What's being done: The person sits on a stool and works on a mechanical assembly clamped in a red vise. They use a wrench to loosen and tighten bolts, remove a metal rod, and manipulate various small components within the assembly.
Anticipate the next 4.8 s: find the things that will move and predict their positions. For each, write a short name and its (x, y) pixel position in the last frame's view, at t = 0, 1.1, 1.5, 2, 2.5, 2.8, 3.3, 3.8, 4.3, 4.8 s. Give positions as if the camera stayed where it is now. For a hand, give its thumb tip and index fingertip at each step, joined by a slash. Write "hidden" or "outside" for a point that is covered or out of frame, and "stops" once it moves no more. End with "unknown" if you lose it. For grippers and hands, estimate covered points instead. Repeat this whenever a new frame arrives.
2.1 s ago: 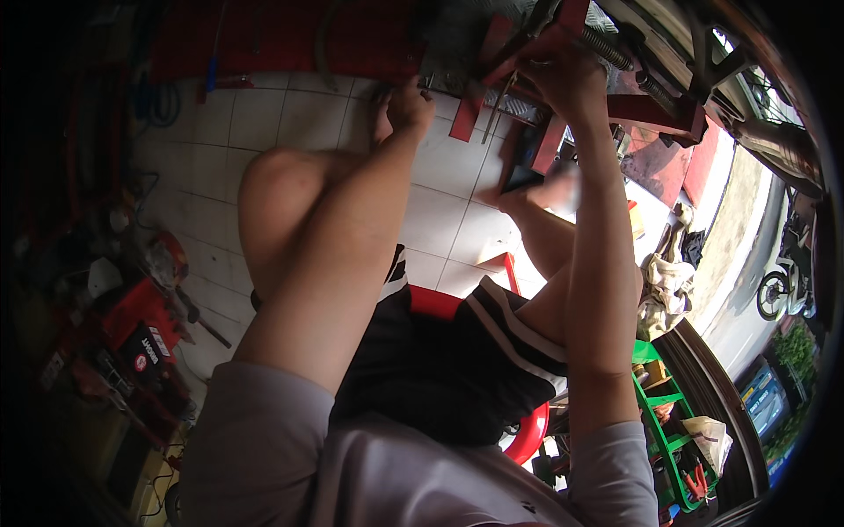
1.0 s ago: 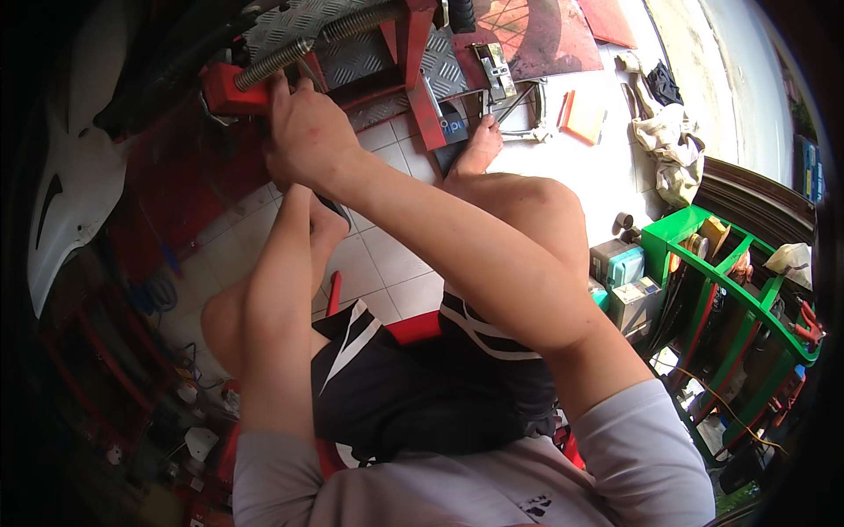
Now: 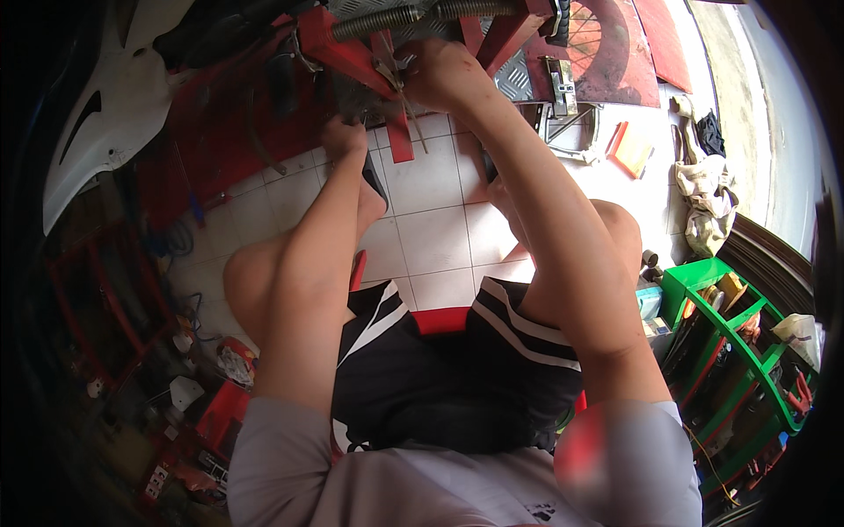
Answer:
left hand: (358, 120)/(349, 118) (367, 116)/(355, 113) (352, 115)/(350, 111) (375, 121)/(366, 114) (375, 113)/(362, 113) (374, 111)/(364, 113) (369, 63)/(366, 65) (364, 55)/(361, 55) (371, 52)/(375, 62) (363, 56)/(369, 69)
right hand: (411, 83)/(403, 59) (413, 61)/(396, 56) (418, 59)/(400, 50) (415, 63)/(401, 51) (417, 63)/(404, 49) (416, 65)/(405, 50) (410, 60)/(398, 52) (401, 60)/(394, 47) (414, 84)/(399, 62) (418, 98)/(398, 75)

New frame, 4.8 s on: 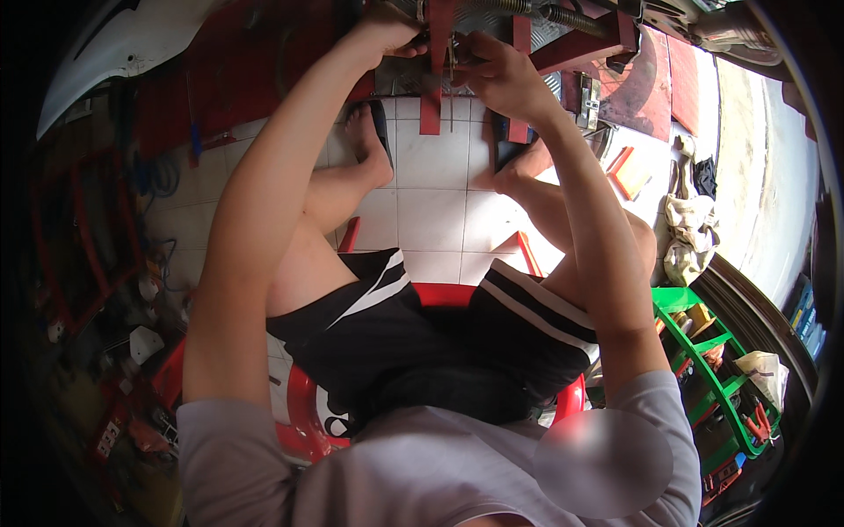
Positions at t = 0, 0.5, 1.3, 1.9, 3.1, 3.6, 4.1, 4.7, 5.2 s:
left hand: (426, 23)/(428, 36) (425, 27)/(426, 33) (422, 27)/(424, 28) (423, 24)/(423, 26) outside/(417, 8) (435, 12)/(411, 15) (428, 20)/(413, 18) (427, 30)/(428, 25) (440, 36)/(434, 27)
right hand: (474, 76)/(460, 50) (465, 79)/(455, 49) (446, 81)/(448, 48) (469, 77)/(457, 42) (486, 76)/(470, 37) (483, 73)/(467, 42) (475, 71)/(464, 39) (478, 67)/(471, 36) (454, 21)/(472, 8)

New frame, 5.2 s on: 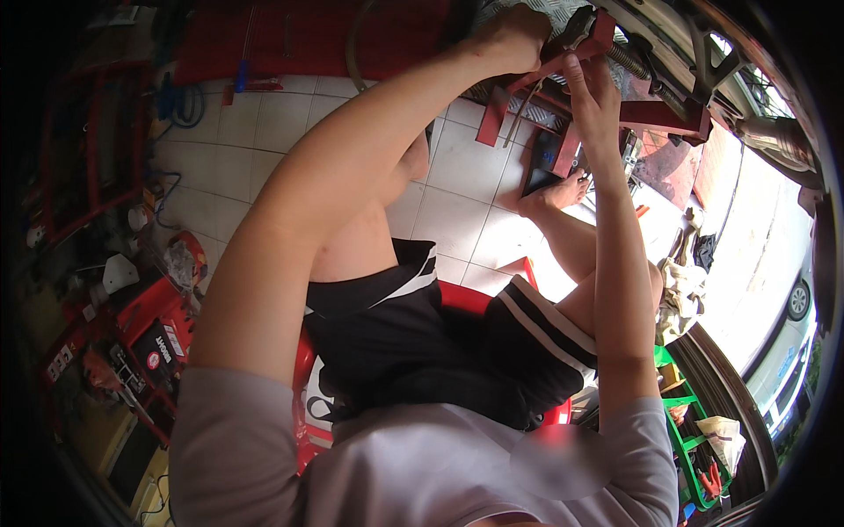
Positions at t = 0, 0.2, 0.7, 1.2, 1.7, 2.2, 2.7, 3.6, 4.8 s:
left hand: (536, 60)/(532, 50) (559, 65)/(550, 54) (558, 68)/(555, 63) (559, 79)/(562, 70) (549, 75)/(546, 71) (534, 46)/(548, 33) (498, 45)/(512, 25) (488, 80)/(485, 70) (460, 122)/(450, 90)
right hand: (566, 56)/(577, 49) (596, 62)/(594, 59) (586, 77)/(593, 77) (594, 85)/(593, 81) (567, 82)/(581, 73) (540, 45)/(579, 47) (523, 48)/(560, 40) (566, 117)/(582, 100) (553, 112)/(559, 93)

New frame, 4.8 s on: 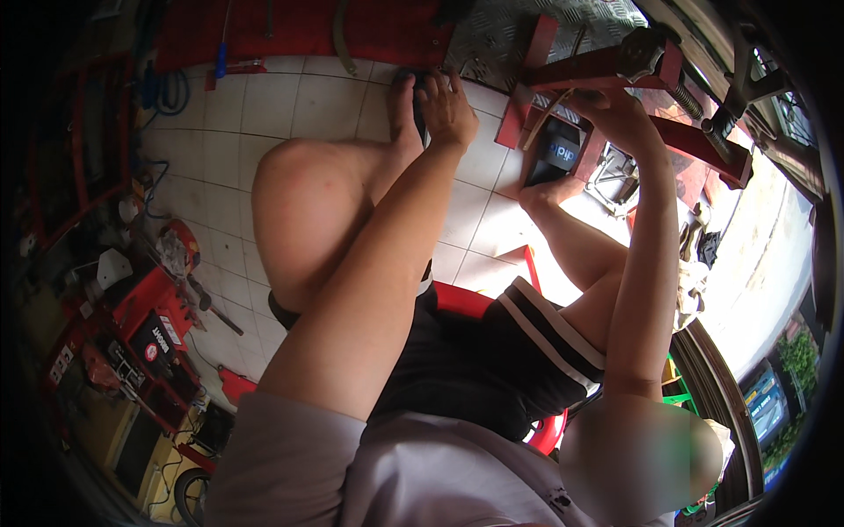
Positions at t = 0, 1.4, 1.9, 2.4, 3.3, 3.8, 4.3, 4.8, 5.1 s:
long thin brass-coloured metal rod: (547, 113) (559, 88) (543, 138) hidden hidden hidden hidden hidden hidden
brass-coloured U-shaped metal bracket: (650, 156) (650, 156) (650, 156) (650, 156) (637, 147) (648, 151) (658, 160) (633, 139) (645, 147)
left hand: (461, 104)/(450, 70) (537, 119)/(529, 114) (517, 143)/(503, 145) (515, 124)/(506, 117) (622, 134)/(617, 132) (633, 134)/(638, 136) (651, 142)/(653, 155) (620, 117)/(626, 122) (637, 134)/(635, 140)
right hand: (569, 104)/(575, 81) (603, 97)/(597, 73) (571, 102)/(564, 81) (559, 111)/(549, 85) unknown

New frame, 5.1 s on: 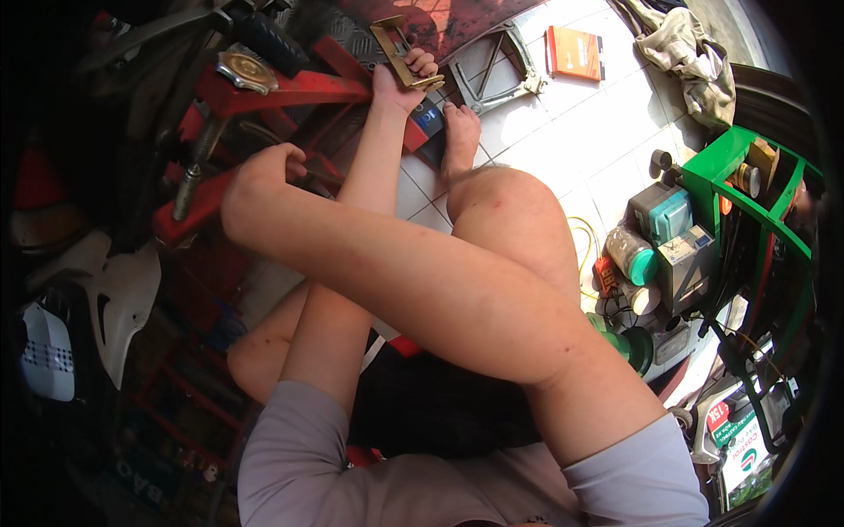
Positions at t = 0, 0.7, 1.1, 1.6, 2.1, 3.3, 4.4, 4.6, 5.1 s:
brass-coloured U-shaped metal bracket: (404, 55) (418, 44) (410, 47) stops
left hand: (403, 48)/(405, 55) (411, 49)/(405, 34) (438, 77)/(436, 62) (418, 213)/(419, 208) (333, 244)/(322, 250) (387, 258)/(377, 250) (289, 182)/(284, 176) (291, 154)/(283, 149) (265, 173)/(261, 170)

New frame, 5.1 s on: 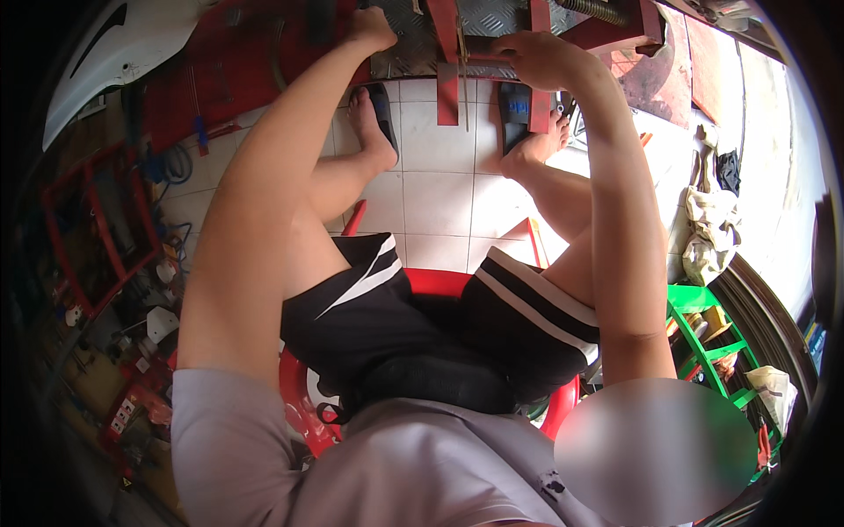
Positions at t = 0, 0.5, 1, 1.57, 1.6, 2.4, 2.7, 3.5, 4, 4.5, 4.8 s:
long thin brass-coloured metal rod: (463, 61) (463, 61) (464, 71) (455, 110) (455, 112) (454, 119) (454, 121) (444, 104) (471, 72) stops
left hand: (384, 34)/(378, 29) (461, 87)/(469, 89) (482, 75)/(469, 81) (463, 112)/(458, 121) (462, 114)/(457, 123) (475, 137)/(461, 91) (471, 138)/(460, 89) (475, 115)/(459, 93) (490, 101)/(482, 86) (498, 92)/(501, 85) (449, 89)/(451, 85)
right hand: (510, 60)/(496, 53) (478, 97)/(472, 93) (510, 48)/(513, 49) (482, 34)/(487, 31) (481, 35)/(485, 32) (472, 40)/(475, 37) (473, 33)/(475, 29) (492, 63)/(496, 65) (519, 87)/(514, 79) (504, 80)/(488, 80) (500, 81)/(486, 69)

